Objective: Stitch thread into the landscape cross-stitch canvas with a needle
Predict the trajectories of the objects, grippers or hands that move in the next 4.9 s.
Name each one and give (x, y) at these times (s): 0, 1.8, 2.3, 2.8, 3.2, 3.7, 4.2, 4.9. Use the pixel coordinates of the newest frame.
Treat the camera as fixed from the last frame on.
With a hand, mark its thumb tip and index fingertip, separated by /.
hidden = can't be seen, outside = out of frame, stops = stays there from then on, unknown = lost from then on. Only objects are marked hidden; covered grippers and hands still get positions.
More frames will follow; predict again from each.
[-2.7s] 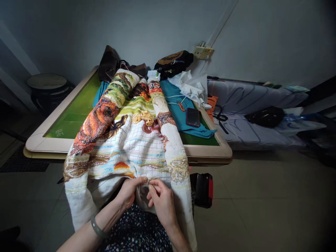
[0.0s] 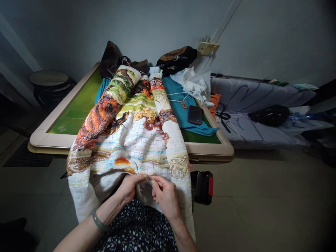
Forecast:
threaded sewing needle: (150, 177) hidden hidden (196, 186) (150, 179) (149, 178) (149, 178) (150, 173)

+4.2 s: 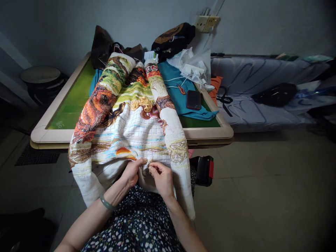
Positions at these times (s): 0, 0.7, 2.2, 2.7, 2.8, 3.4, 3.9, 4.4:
threaded sewing needle: (149, 165) (149, 159) (149, 163) (148, 164) (147, 164) (149, 161) (188, 151) (148, 163)
right hand: (151, 166)/(148, 167) (151, 160)/(149, 157) (151, 165)/(147, 166) (150, 166)/(147, 166) (150, 165)/(147, 165) (149, 161)/(149, 158) (190, 152)/(188, 156) (152, 166)/(148, 165)

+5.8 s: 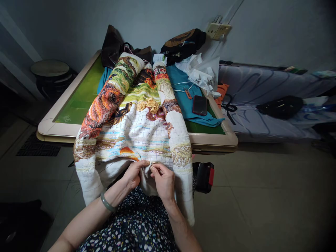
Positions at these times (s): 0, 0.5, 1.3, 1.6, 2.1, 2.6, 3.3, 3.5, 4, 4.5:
threaded sewing needle: (151, 165) (154, 162) (152, 165) (151, 165) (150, 166) (150, 166) (150, 165) (151, 164) (151, 163) (173, 154)
right hand: (152, 166)/(150, 169) (157, 159)/(156, 162) (155, 168)/(151, 166) (155, 168)/(150, 166) (153, 168)/(150, 169) (153, 167)/(149, 168) (153, 166)/(150, 168) (153, 166)/(150, 168) (152, 165)/(152, 166) (171, 152)/(170, 155)

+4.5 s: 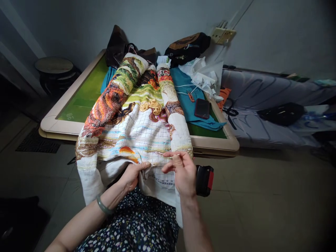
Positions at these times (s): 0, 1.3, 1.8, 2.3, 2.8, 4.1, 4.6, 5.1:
threaded sewing needle: (175, 155) (152, 166) stops
right hand: (174, 154)/(172, 157) (157, 167)/(150, 167) (153, 169)/(150, 169) stops

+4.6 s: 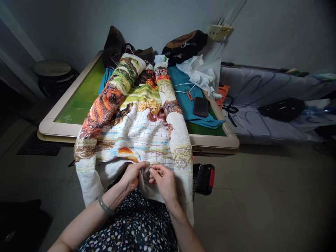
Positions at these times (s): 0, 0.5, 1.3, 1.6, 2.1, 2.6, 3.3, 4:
threaded sewing needle: (150, 167) (150, 167) (151, 165) (151, 163) (178, 152) (150, 166) stops
left hand: (150, 163)/(148, 163) (149, 163)/(149, 163) (150, 163)/(149, 163) (150, 162)/(150, 164) (149, 163)/(148, 156) (149, 164)/(148, 158) (150, 163)/(149, 162) (149, 163)/(149, 163)
right hand: (151, 168)/(150, 169) (152, 168)/(149, 169) (151, 166)/(149, 170) (152, 163)/(152, 158) (180, 150)/(179, 153) (153, 169)/(151, 169) (153, 169)/(148, 168) (151, 168)/(149, 169)

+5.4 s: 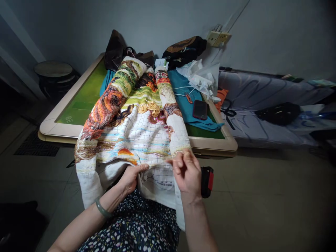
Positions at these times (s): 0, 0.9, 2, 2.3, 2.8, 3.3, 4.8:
threaded sewing needle: (184, 153) (151, 167) (151, 167) (152, 164) (183, 158) (150, 168) (150, 166)
left hand: (149, 165)/(148, 157) (150, 166)/(149, 164) (150, 164)/(150, 166) (149, 164)/(150, 162) (150, 166)/(148, 158) (150, 166)/(149, 165) (149, 164)/(149, 166)
right hand: (185, 150)/(182, 154) (154, 170)/(149, 169) (152, 167)/(152, 167) (154, 163)/(153, 166) (184, 157)/(182, 160) (153, 171)/(149, 170) (152, 166)/(153, 166)

